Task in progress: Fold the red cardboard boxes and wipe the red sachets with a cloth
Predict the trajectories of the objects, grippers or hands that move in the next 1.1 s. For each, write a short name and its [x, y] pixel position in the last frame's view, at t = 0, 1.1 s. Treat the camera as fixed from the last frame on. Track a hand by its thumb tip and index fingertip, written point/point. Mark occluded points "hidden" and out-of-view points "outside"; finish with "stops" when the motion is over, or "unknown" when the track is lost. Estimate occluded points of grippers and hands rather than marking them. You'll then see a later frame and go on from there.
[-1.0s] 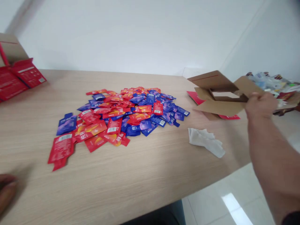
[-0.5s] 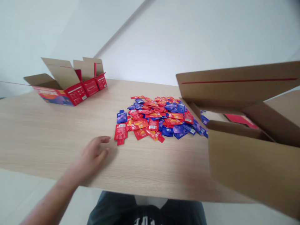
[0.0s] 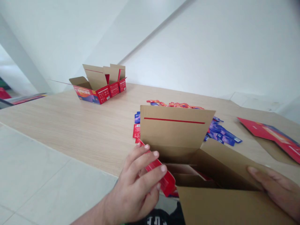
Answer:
left hand: [149, 179]/[163, 170] [165, 168]/[170, 172]

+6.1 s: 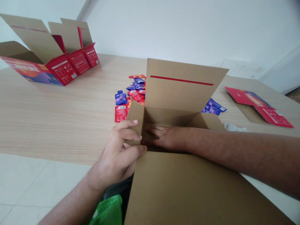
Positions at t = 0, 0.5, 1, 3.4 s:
left hand: [140, 150]/[146, 152] [143, 150]/[146, 152] [146, 150]/[146, 151] [147, 150]/[150, 152]

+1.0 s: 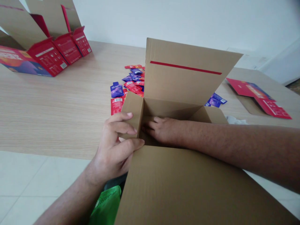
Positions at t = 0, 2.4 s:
right hand: [151, 135]/[143, 132] [173, 132]/[172, 125]

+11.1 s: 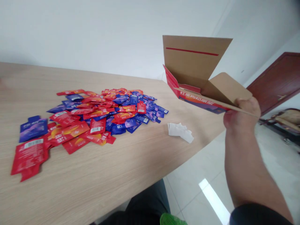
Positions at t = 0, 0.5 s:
red cardboard box: [204, 88] [137, 158]
right hand: [234, 100]/[232, 93] [171, 140]/[166, 132]

